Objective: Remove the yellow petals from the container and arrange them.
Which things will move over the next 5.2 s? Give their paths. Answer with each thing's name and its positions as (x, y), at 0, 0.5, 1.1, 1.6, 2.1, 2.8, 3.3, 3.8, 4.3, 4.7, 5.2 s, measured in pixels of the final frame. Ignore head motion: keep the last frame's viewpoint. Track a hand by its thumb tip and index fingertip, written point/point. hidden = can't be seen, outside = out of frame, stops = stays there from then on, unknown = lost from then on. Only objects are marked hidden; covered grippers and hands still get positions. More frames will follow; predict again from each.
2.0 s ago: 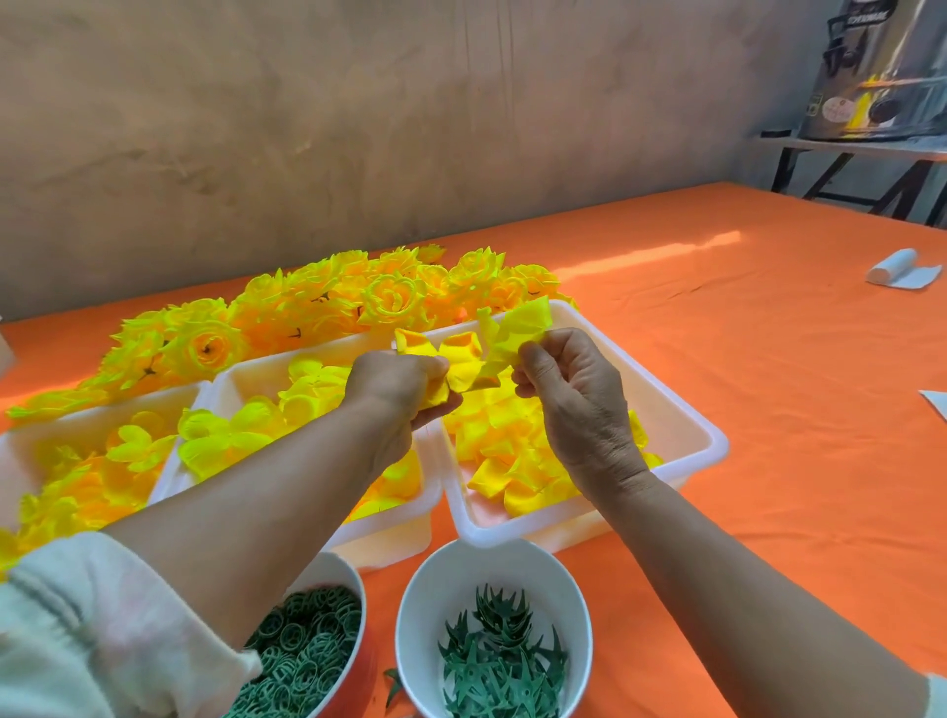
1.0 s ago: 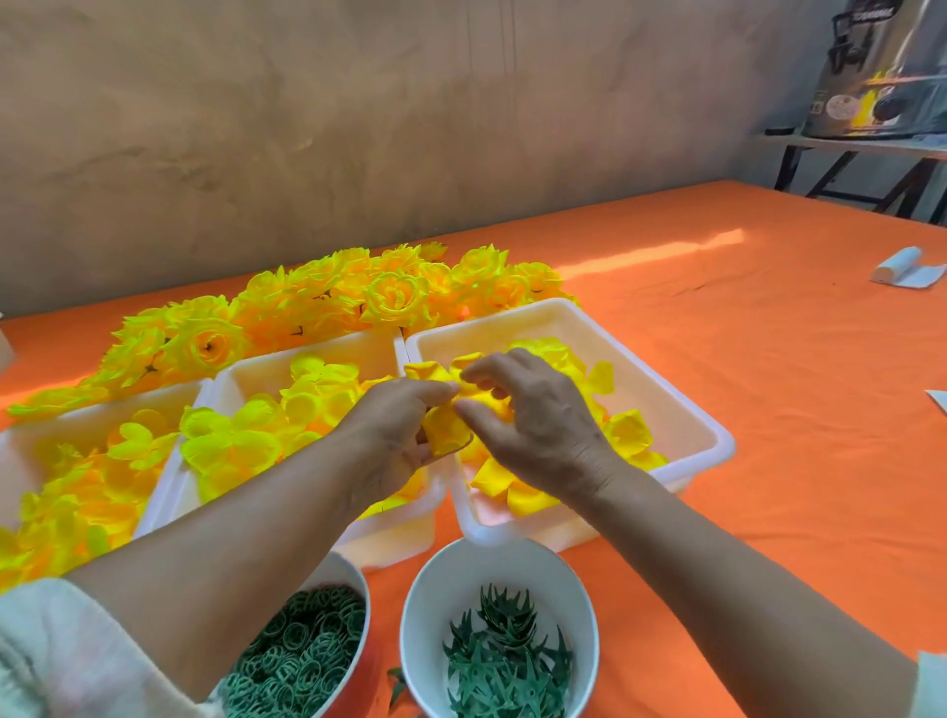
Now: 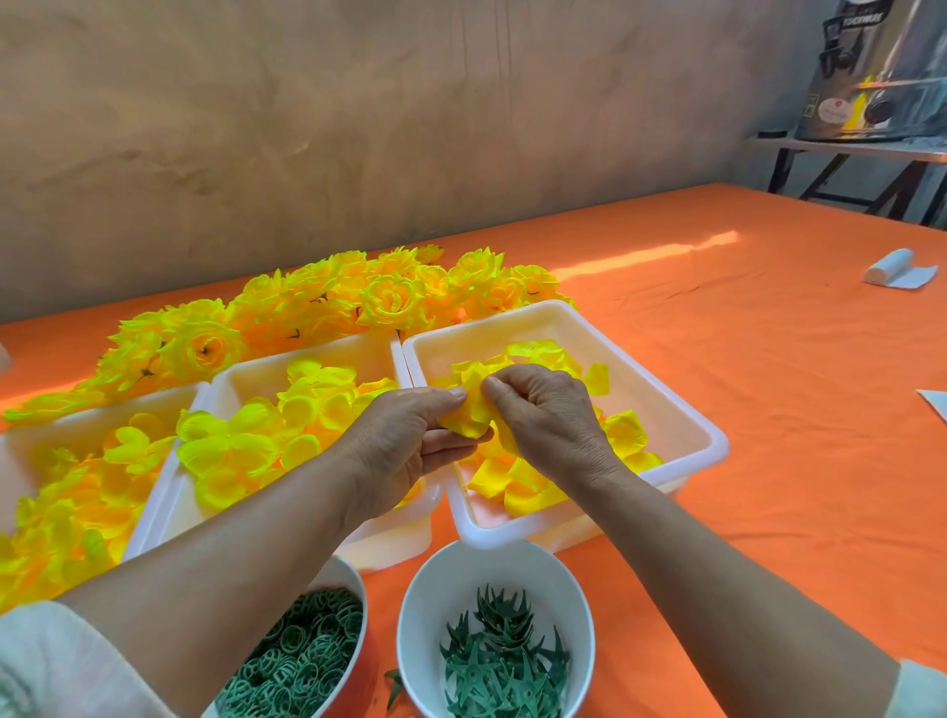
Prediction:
stack of yellow fabric petals: (473, 404) (482, 392) (496, 384) (456, 400) (465, 388) (557, 332) (486, 355) (477, 382) (474, 396) (479, 386) (400, 365)
left hand: (465, 393)/(480, 402) (475, 410)/(472, 405) (481, 400)/(470, 394) (473, 397)/(472, 383) (472, 398)/(469, 372) (539, 421)/(485, 384) (466, 342)/(424, 317) (476, 375)/(460, 370) (501, 378)/(487, 371) (476, 383)/(462, 377) (421, 352)/(403, 342)
right hand: (488, 381)/(478, 399) (525, 347)/(512, 373) (548, 344)/(526, 359) (465, 424)/(468, 361) (486, 391)/(482, 382) (560, 342)/(549, 346) (502, 363)/(487, 363) (486, 365)/(493, 391) (489, 388)/(486, 349) (524, 371)/(531, 360) (589, 347)/(585, 337)

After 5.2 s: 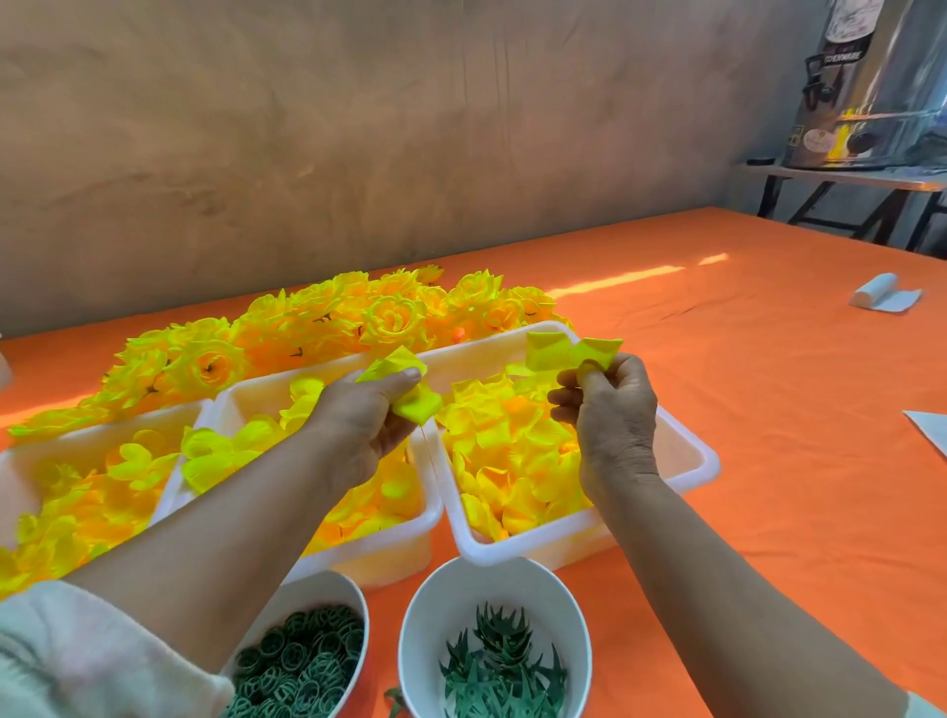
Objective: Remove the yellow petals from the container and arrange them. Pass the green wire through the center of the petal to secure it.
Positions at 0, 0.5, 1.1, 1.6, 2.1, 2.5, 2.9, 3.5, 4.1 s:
left hand: (422, 372)/(405, 362) (495, 424)/(487, 380) (253, 445)/(260, 437) (13, 583)/(16, 571) outside outside outside (58, 702)/outside (3, 681)/(52, 695)
right hand: (585, 369)/(581, 359) (561, 404)/(551, 383) (540, 414)/(548, 422) (390, 473)/(378, 473) (323, 532)/(358, 547) (326, 527)/(356, 544) (331, 524)/(358, 542) (330, 525)/(358, 540) (84, 630)/(92, 650)

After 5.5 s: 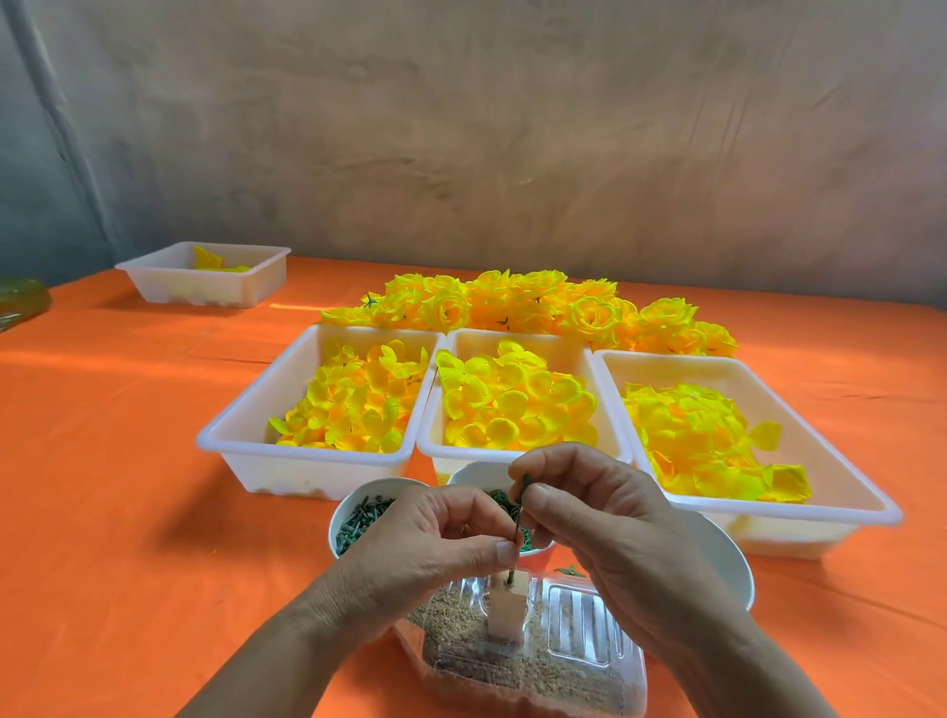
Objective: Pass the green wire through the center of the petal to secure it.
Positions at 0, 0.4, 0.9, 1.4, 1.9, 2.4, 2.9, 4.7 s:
green plastic stem pin: (524, 490) (522, 492) (523, 492) (516, 526) (513, 559) stops
left hand: (524, 555)/(519, 545) (524, 556)/(518, 548) (524, 554)/(520, 546) (506, 554)/(513, 536) (460, 505)/(465, 489) (413, 452)/(407, 436) (378, 390)/(372, 381) (489, 455)/(505, 426)
right hand: (525, 503)/(505, 485) (524, 501)/(503, 485) (527, 500)/(505, 485) (518, 530)/(494, 491) (524, 559)/(502, 532) (549, 422)/(529, 418) (547, 429)/(543, 444) (522, 435)/(515, 397)

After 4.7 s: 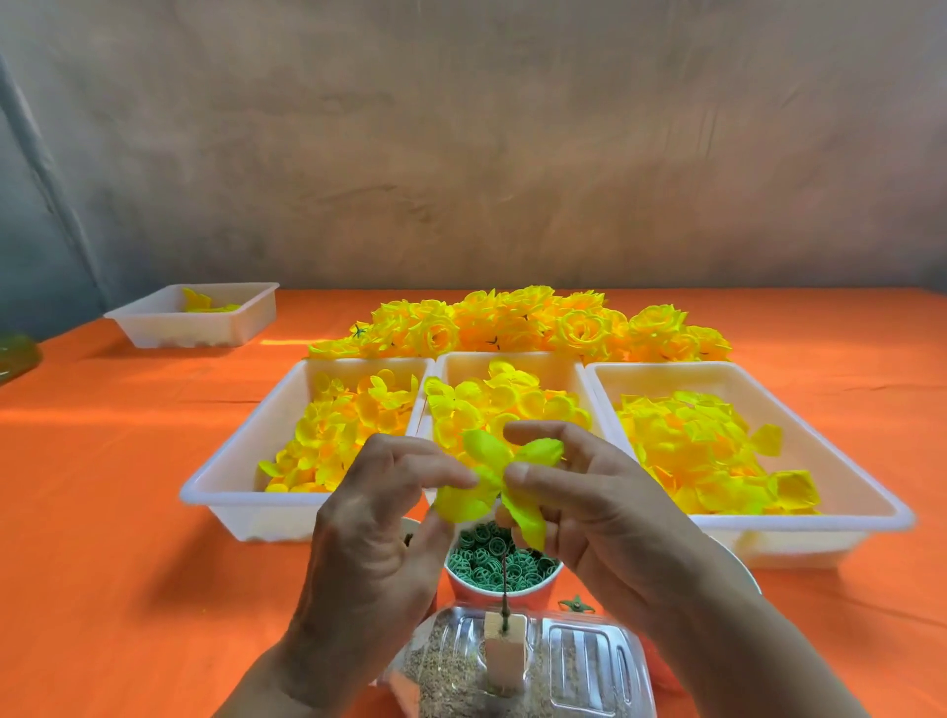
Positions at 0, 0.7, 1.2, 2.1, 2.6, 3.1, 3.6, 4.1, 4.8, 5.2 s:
four-lobed yellow petal: (500, 483) (500, 489) (500, 522) (505, 549) (509, 568) (505, 554) (501, 537) (506, 546) (504, 564) (504, 559)
left hand: (468, 499)/(479, 470) (473, 513)/(487, 457) (463, 524)/(475, 469) (502, 594)/(508, 522) (504, 598)/(508, 537) (502, 577)/(504, 514) (514, 586)/(502, 498) (524, 556)/(508, 504) (501, 567)/(504, 530) (497, 564)/(506, 529)
right hand: (500, 476)/(494, 433) (482, 480)/(494, 430) (517, 505)/(506, 458) (533, 549)/(521, 471) (520, 564)/(512, 490) (533, 537)/(520, 486) (518, 594)/(513, 484) (500, 536)/(514, 462) (516, 551)/(508, 487) (515, 547)/(506, 486)

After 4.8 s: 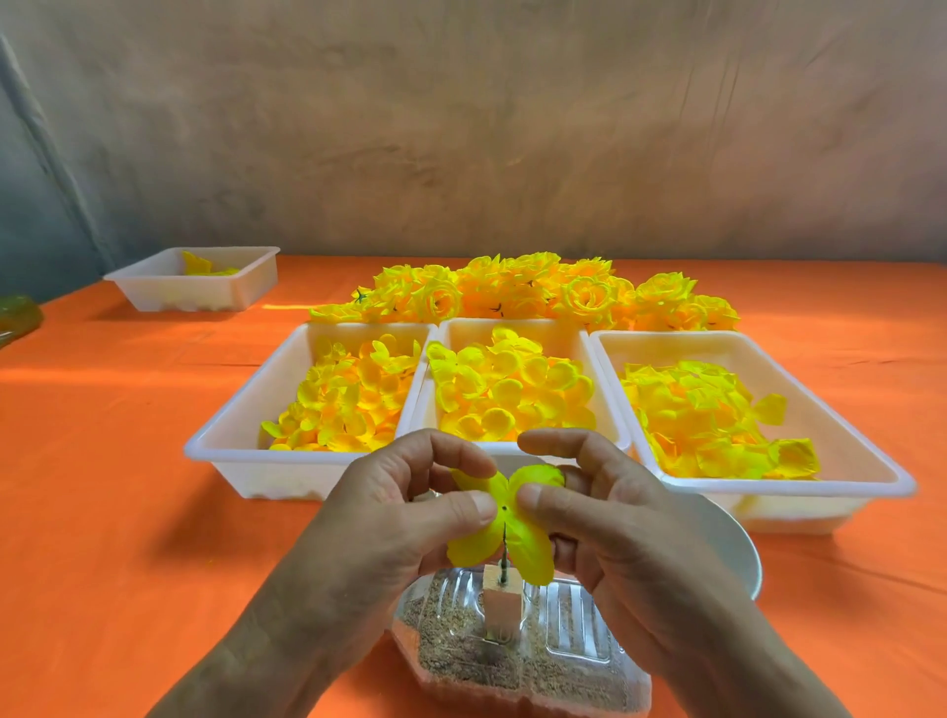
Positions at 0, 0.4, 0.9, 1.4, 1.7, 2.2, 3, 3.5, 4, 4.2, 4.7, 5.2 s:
four-lobed yellow petal: (505, 515) (504, 511) (505, 532) (505, 559) (507, 572) (503, 565) (504, 584) stops
left hand: (501, 517)/(505, 482) (498, 515)/(507, 482) (505, 548)/(506, 500) (506, 566)/(511, 529) (496, 572)/(509, 553) (573, 601)/(556, 540) (557, 584)/(550, 563) (557, 586)/(551, 571) (554, 581)/(546, 577) (556, 578)/(545, 574) unknown
right hand: (517, 503)/(510, 443) (516, 499)/(508, 442) (516, 524)/(505, 467) (509, 551)/(505, 497) (508, 559)/(510, 519) (564, 471)/(555, 471) (495, 474)/(502, 476) (494, 487)/(486, 482) (503, 491)/(499, 498) (500, 475)/(483, 479) (502, 476)/(484, 481) (501, 490)/(484, 467)

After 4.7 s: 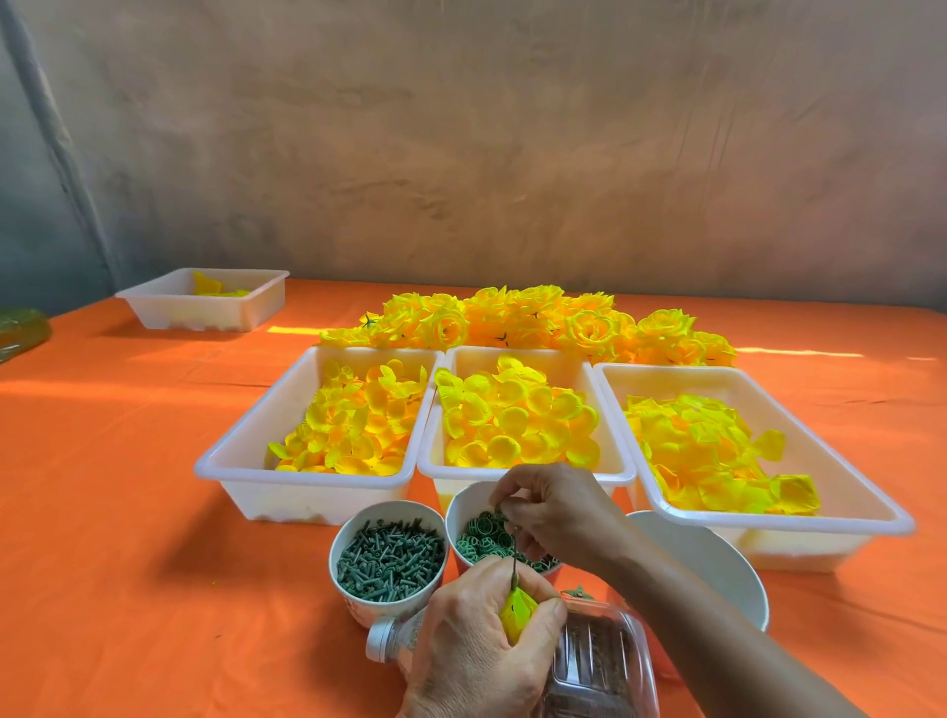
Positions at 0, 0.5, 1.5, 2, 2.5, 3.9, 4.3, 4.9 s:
green plastic ring: (512, 526) (512, 529) (512, 542) (518, 541) (515, 540) (515, 575) (515, 582) (516, 593)
right hand: (511, 503)/(493, 507) (510, 517)/(493, 493) (520, 539)/(496, 514) (526, 545)/(503, 513) (524, 549)/(501, 515) (519, 601)/(492, 555) (494, 593)/(488, 582) (508, 615)/(490, 563)

